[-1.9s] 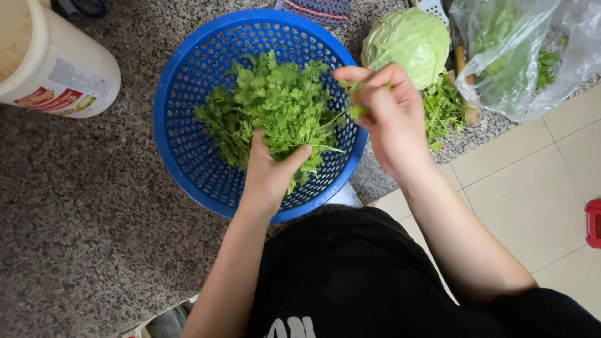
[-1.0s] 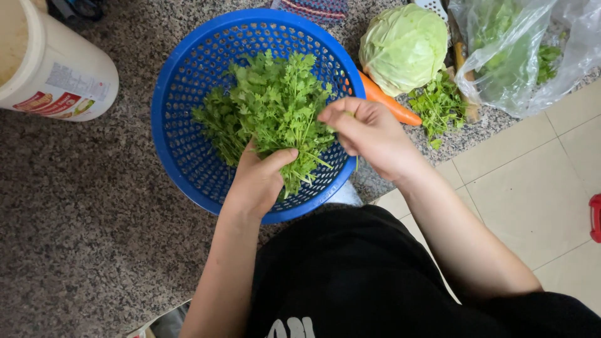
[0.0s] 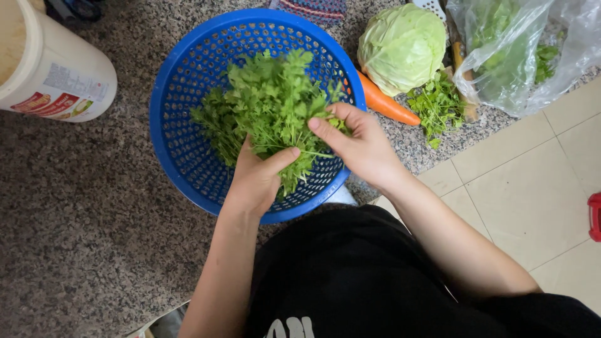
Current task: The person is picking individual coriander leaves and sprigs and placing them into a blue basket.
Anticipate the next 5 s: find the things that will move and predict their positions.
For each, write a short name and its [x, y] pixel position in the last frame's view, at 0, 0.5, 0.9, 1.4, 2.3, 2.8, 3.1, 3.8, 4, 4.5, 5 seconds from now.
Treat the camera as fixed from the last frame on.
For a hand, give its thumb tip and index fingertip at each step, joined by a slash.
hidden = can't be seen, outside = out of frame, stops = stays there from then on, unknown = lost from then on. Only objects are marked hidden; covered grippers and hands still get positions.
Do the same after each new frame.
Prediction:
large bunch of coriander: [276, 108] [263, 106] [258, 111] [276, 111] [286, 117] [289, 115] [289, 115] [201, 108] [180, 117] [211, 118] [211, 118]
handful of pale coriander sprigs: [336, 120] [351, 101] [386, 87] [354, 99] [345, 100] [450, 73] [435, 94] hidden hidden hidden hidden
left hand: [296, 152]/[276, 112] [286, 148]/[277, 119] [285, 149]/[275, 119] [293, 146]/[293, 129] [301, 153]/[303, 132] [298, 148]/[300, 129] [286, 143]/[301, 118] [208, 133]/[209, 113] [192, 137]/[194, 125] [235, 129]/[192, 100] [278, 138]/[275, 140]
right hand: [312, 128]/[310, 128] [339, 105]/[338, 109] [376, 85]/[370, 94] [340, 102]/[339, 105] [325, 112]/[333, 124] [444, 80]/[447, 79] [435, 105]/[457, 88] [348, 107]/[346, 100] [360, 101]/[356, 97] [355, 108]/[353, 101] [353, 111]/[351, 104]

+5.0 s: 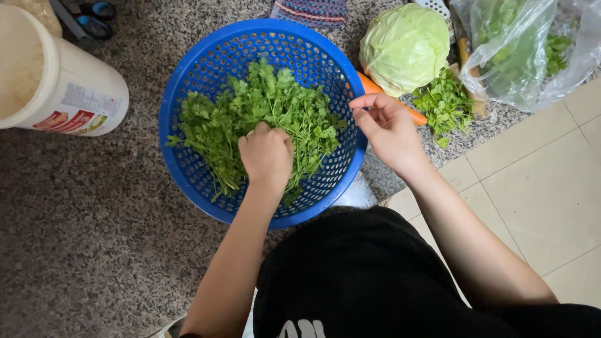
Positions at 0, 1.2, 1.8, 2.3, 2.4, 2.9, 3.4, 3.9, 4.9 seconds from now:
small cluster of yellowish coriander sprigs: hidden hidden hidden hidden hidden [304, 143] [368, 102] [371, 104] [366, 106]
left hand: [284, 143]/[281, 145] [284, 153]/[283, 146] [305, 151]/[305, 151] [309, 158]/[307, 163] [305, 155]/[302, 159] [299, 148]/[297, 138] [314, 147]/[308, 142] [311, 147]/[305, 144] [296, 126]/[291, 128]
right hand: [356, 114]/[354, 106] [343, 120]/[341, 114] [342, 123]/[339, 117] [343, 122]/[340, 116] [342, 122]/[339, 117] [310, 162]/[306, 150] [378, 92]/[360, 93] [359, 110]/[352, 118] [359, 113]/[358, 120]

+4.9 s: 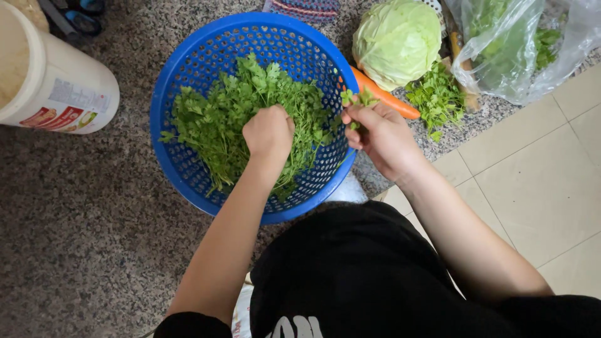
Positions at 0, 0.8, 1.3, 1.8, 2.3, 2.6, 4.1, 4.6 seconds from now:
small cluster of yellowish coriander sprigs: [358, 101] [351, 105] [354, 104] [321, 123] [319, 126] [390, 91] hidden hidden
left hand: [289, 124]/[285, 126] [289, 124]/[283, 124] [271, 123]/[266, 123] [275, 135]/[273, 132] [291, 145]/[295, 139] [293, 139]/[296, 127] [307, 113]/[305, 97] [294, 103]/[299, 98]
right hand: [351, 109]/[350, 115] [344, 116]/[344, 124] [346, 115]/[346, 123] [310, 134]/[303, 135] [306, 135]/[297, 135] [374, 83]/[363, 99] [380, 85]/[375, 80] [362, 97]/[354, 88]

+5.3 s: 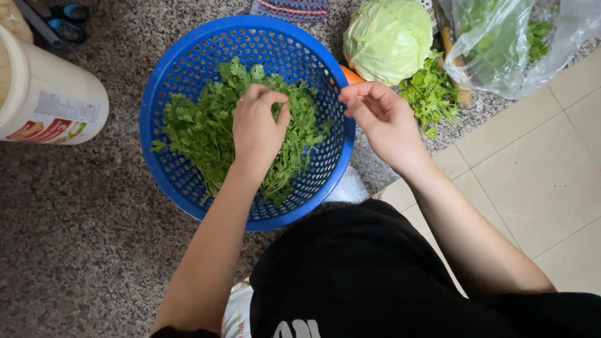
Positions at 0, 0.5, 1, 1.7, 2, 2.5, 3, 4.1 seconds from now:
single coriander sprig: hidden [301, 120] [293, 127] [356, 89] [444, 52] hidden hidden hidden
left hand: [284, 107]/[283, 104] [290, 121]/[287, 116] [283, 120]/[283, 115] [306, 149]/[314, 144] [309, 143]/[291, 122] [272, 118]/[259, 101] [255, 125]/[247, 106] [257, 138]/[257, 122]
right hand: [353, 101]/[345, 94] [299, 142]/[301, 122] [310, 131]/[299, 119] [370, 94]/[360, 97] [453, 76]/[458, 78] [431, 74]/[430, 70] [361, 102]/[357, 96] [284, 113]/[284, 112]

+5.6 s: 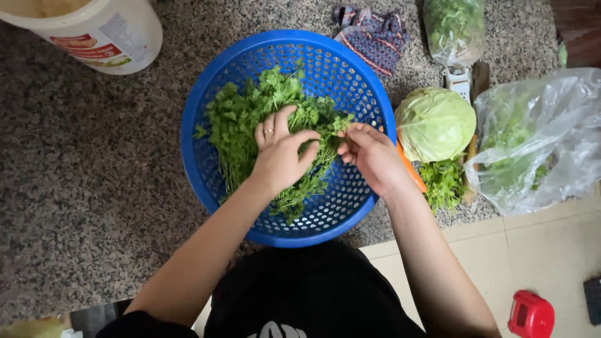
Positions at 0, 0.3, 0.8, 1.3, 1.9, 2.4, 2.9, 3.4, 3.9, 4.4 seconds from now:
small coriander leaf: [343, 124] [350, 130] hidden hidden [366, 153] hidden hidden hidden hidden hidden
left hand: [314, 149]/[315, 141] [323, 159]/[318, 151] [326, 167]/[314, 162] [325, 189]/[318, 185] [328, 195]/[323, 190] [317, 174]/[298, 166] [323, 147]/[314, 147] [298, 158]/[292, 157] [296, 160]/[293, 144] [313, 146]/[306, 115]
right hand: [353, 130]/[347, 131] [364, 134]/[360, 133] [386, 139]/[374, 142] [365, 168]/[359, 161] [382, 155]/[375, 156] [466, 187]/[476, 180] [411, 158]/[407, 151] [339, 141]/[338, 134] [320, 134]/[325, 126] [328, 140]/[332, 139]

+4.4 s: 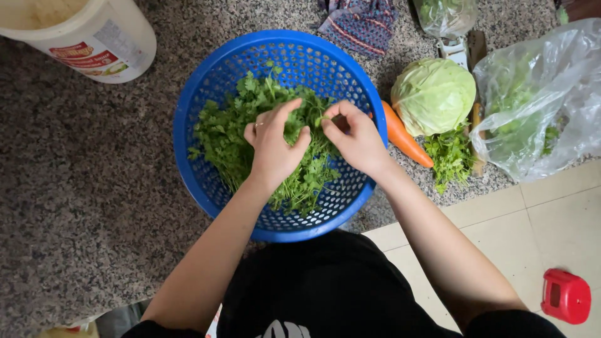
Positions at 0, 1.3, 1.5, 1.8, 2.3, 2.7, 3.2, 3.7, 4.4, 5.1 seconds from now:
small coriander leaf: hidden [313, 91] [329, 95] [370, 114] hidden hidden hidden hidden hidden hidden
small bunch of coriander: hidden hidden hidden hidden [334, 122] [333, 123] [344, 129] stops
left hand: [308, 134]/[297, 102] [310, 99]/[304, 96] [331, 101]/[327, 96] [363, 119]/[363, 109] [348, 143]/[318, 118] [329, 141]/[317, 128] [341, 152]/[330, 135] [351, 154]/[342, 139] [344, 151]/[332, 137] [343, 154]/[336, 141]
right hand: [323, 125]/[327, 124] [422, 127]/[420, 126] [383, 125]/[382, 117] [377, 116]/[373, 112] [488, 160]/[506, 147] [437, 130]/[439, 123] [374, 122]/[372, 118] [378, 138]/[385, 130] [387, 138]/[389, 141] [383, 144]/[379, 136]

